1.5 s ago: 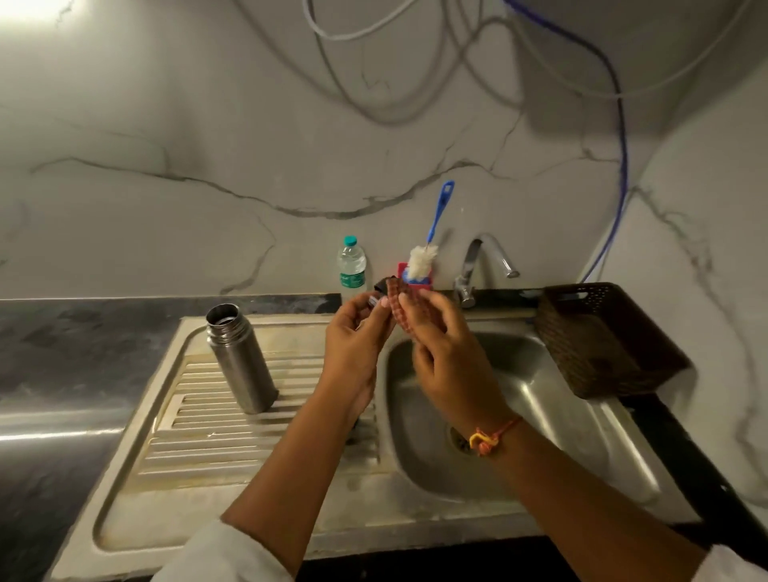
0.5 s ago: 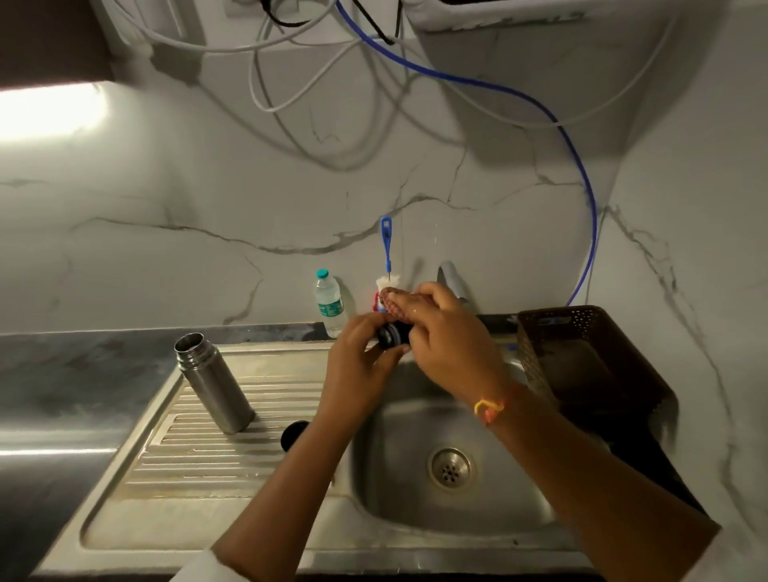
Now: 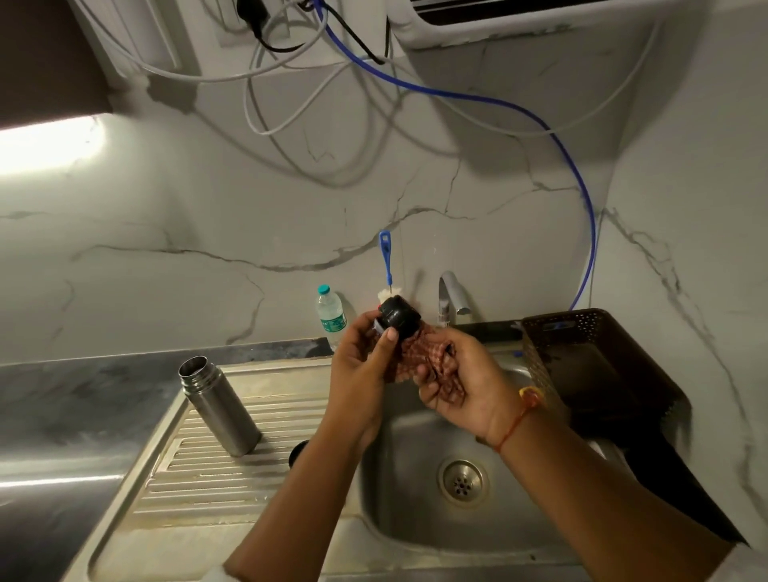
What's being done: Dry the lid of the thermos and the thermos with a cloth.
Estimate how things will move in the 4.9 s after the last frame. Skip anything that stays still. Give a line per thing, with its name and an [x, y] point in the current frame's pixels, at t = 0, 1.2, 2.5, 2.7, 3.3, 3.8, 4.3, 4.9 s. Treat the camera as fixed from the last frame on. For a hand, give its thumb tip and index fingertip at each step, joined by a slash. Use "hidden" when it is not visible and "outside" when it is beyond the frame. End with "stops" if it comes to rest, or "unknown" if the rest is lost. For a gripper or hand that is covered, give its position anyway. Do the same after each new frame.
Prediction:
black thermos stopper lid: [397, 318] [395, 333] [381, 335] [380, 345] [366, 328] [368, 325] [365, 301] [398, 348]
red checkered cloth: [430, 359] [401, 312] [424, 330] [398, 339] [394, 330] [397, 302] [403, 327] [439, 341]
left hand: [392, 334]/[387, 315] [392, 343]/[390, 327] [369, 322]/[381, 321] [374, 326]/[388, 325] [365, 319]/[373, 315] [358, 310]/[379, 309] [359, 312]/[373, 291] [397, 364]/[398, 330]
right hand: [424, 333]/[403, 341] [416, 333]/[398, 297] [409, 321]/[414, 305] [392, 346]/[390, 314] [396, 360]/[382, 331] [391, 336]/[381, 299] [394, 298]/[386, 290] [403, 320]/[402, 338]

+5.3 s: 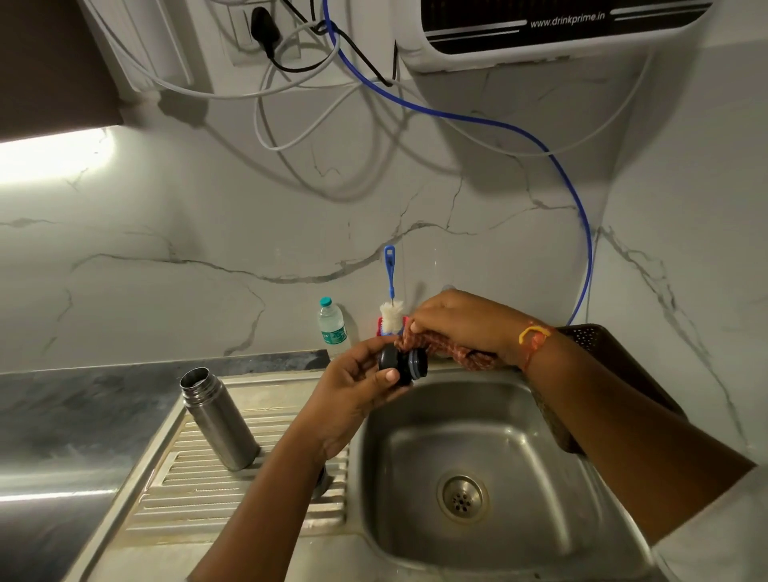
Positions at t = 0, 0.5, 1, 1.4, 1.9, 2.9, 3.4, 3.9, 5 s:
black thermos stopper lid: [402, 364] [392, 333] [382, 357] [370, 355] [325, 390] [244, 493] stops
red checkered cloth: [446, 348] [439, 364] [418, 378] [400, 364] [386, 393] [298, 444] [291, 445] [287, 429] [480, 409]
stainless steel thermos: [221, 420] [221, 420] [221, 420] [221, 420] [221, 420] [221, 420] [221, 420] [221, 416] [417, 381]
left hand: [396, 376]/[398, 345] [395, 359]/[388, 318] [398, 375]/[385, 345] [368, 357]/[368, 345] [313, 401]/[313, 392] [250, 501]/[238, 476] [240, 484]/[211, 463] [229, 397]/[197, 378] [406, 354]/[401, 363]
right hand: [406, 327]/[411, 340] [419, 330]/[404, 348] [398, 342]/[393, 329] [389, 345]/[383, 312] [369, 366]/[360, 364] [290, 415]/[293, 407] [285, 415]/[288, 407] [287, 400]/[289, 396] [473, 378]/[477, 374]

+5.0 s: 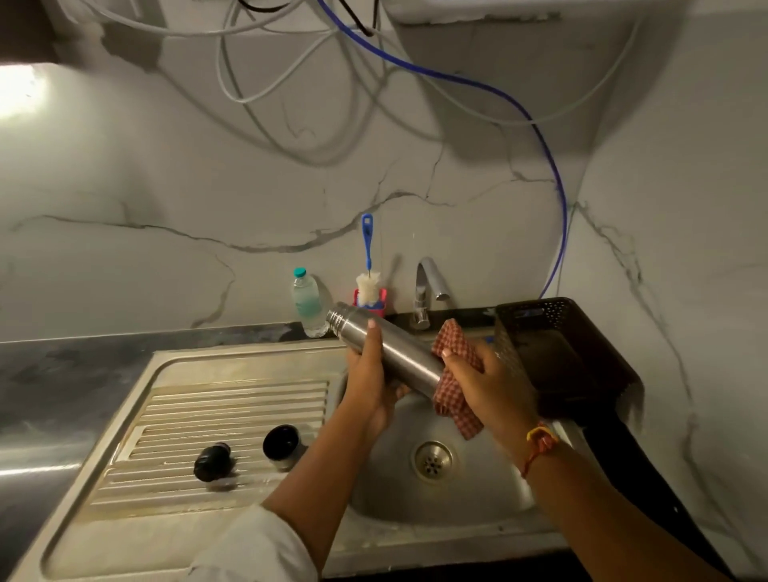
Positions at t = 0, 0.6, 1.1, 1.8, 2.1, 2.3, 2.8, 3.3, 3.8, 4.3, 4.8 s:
red checkered cloth: [456, 378] [457, 377] [406, 356] [410, 322] [400, 340] [436, 361] [408, 343] [448, 371] [453, 332] [410, 326] [431, 364]
stainless steel thermos: [394, 352] [406, 379] [383, 367] [387, 346] [378, 343] [401, 350] [378, 322] [375, 318] [374, 334] [371, 326] [377, 330]
left hand: [383, 324]/[378, 335] [412, 360]/[431, 381] [376, 344]/[400, 349] [367, 327]/[389, 339] [384, 321]/[371, 322] [396, 320]/[383, 314] [387, 304]/[377, 309] [362, 292]/[360, 305] [387, 325]/[355, 322] [379, 307]/[368, 319] [394, 314]/[367, 312]
right hand: [450, 348]/[454, 344] [448, 343]/[439, 341] [404, 372]/[398, 338] [416, 324]/[419, 297] [409, 333]/[408, 324] [423, 313]/[410, 329] [392, 348]/[404, 319] [441, 328]/[401, 341] [470, 291]/[452, 294] [419, 360]/[414, 307] [415, 340]/[418, 320]

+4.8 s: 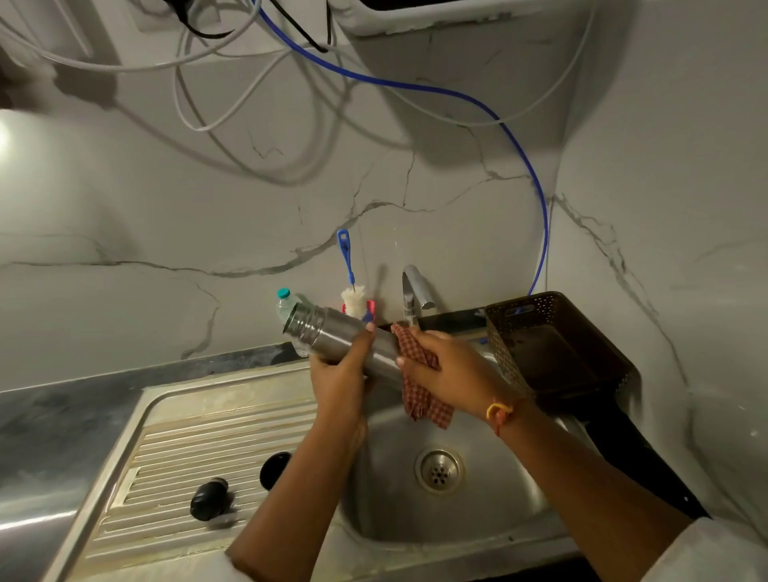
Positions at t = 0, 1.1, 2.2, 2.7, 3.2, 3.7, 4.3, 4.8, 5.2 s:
red checkered cloth: [420, 378] [421, 404] [441, 399] [458, 379] [445, 361] [412, 368] [418, 364] [434, 355] [446, 348]
stainless steel thermos: [362, 348] [366, 355] [394, 371] [408, 338] [430, 328] [384, 351] [366, 338] [351, 327] [370, 365]
left hand: [375, 331]/[350, 331] [358, 293]/[353, 308] [362, 343]/[359, 348] [338, 327]/[338, 336] [427, 370]/[418, 347] [376, 322]/[402, 327] [380, 335]/[381, 327] [345, 314]/[343, 315] [408, 376]/[373, 350]
right hand: [400, 356]/[403, 334] [389, 408]/[398, 365] [398, 335]/[403, 355] [449, 341]/[404, 355] [439, 303]/[430, 300] [410, 300]/[386, 315] [398, 303]/[386, 338] unknown

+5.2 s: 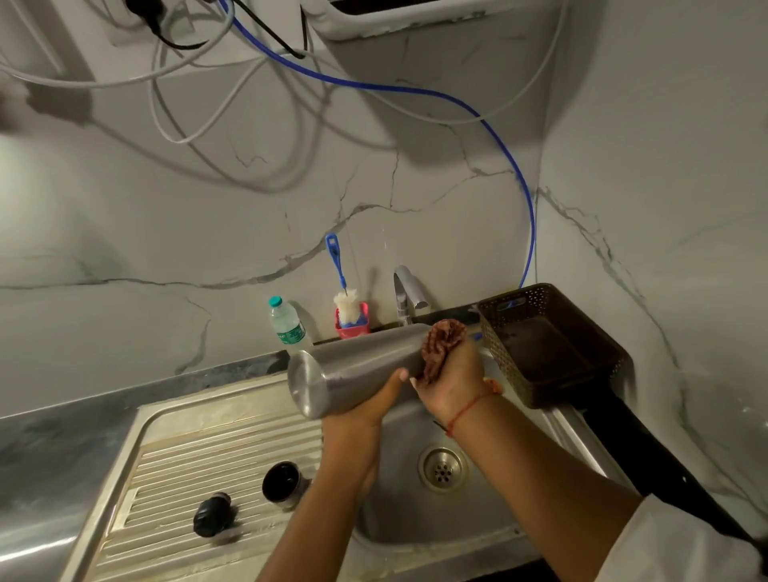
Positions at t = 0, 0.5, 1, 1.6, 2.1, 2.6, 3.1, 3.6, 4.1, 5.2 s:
red checkered cloth: [440, 347] [434, 369] [432, 376] [438, 367] [419, 368] [440, 354] [386, 378] [231, 415] [262, 388] [256, 418]
stainless steel thermos: [366, 368] [344, 360] [348, 344] [344, 370] [324, 343] [388, 389] [369, 375] [228, 354] [176, 375] [224, 425]
left hand: [404, 377]/[368, 353] [351, 364]/[328, 346] [360, 348]/[338, 326] [362, 374]/[330, 358] [339, 342]/[306, 331] [388, 410]/[392, 377] [331, 404]/[343, 370] [232, 356]/[237, 346] [152, 366]/[176, 358] [242, 434]/[212, 412]
right hand: [446, 324]/[421, 329] [423, 318]/[414, 339] [430, 328]/[382, 340] [418, 336]/[408, 358] [426, 332]/[395, 327] [438, 377]/[388, 355] [370, 334]/[363, 334] [247, 370]/[250, 349] [259, 352]/[237, 357] [267, 393]/[265, 403]

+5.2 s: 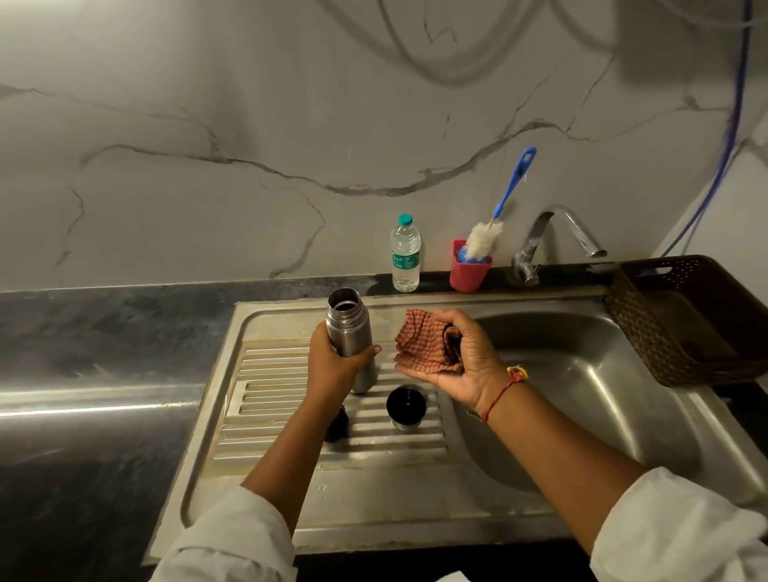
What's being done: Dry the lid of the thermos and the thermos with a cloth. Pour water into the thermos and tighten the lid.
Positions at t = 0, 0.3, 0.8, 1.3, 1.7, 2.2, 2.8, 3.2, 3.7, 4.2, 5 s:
red checkered cloth: [428, 342] [427, 345] [448, 343] [640, 312] [733, 294] [719, 327] [754, 339] hidden hidden hidden hidden
small plastic water bottle with teal cap: [406, 254] [406, 254] [406, 254] [406, 254] [406, 254] [406, 254] [406, 254] [406, 254] [405, 255] [423, 271] [418, 342]
left hand: [378, 352]/[345, 324] [378, 359]/[339, 325] [431, 377]/[391, 334] [608, 358]/[586, 300] [709, 362]/[684, 310] [713, 363]/[682, 312] [538, 342]/[516, 318] [422, 305]/[411, 285] [433, 306]/[416, 281] [444, 313]/[412, 280] [468, 358]/[414, 327]
right hand: [428, 317]/[411, 327] [445, 325]/[421, 327] [452, 331]/[439, 327] [668, 301]/[652, 291] [730, 287]/[717, 285] [697, 343]/[687, 341] [571, 306]/[566, 317] [414, 259]/[418, 236] [409, 232]/[402, 213] [420, 242]/[429, 231] [429, 300]/[457, 298]

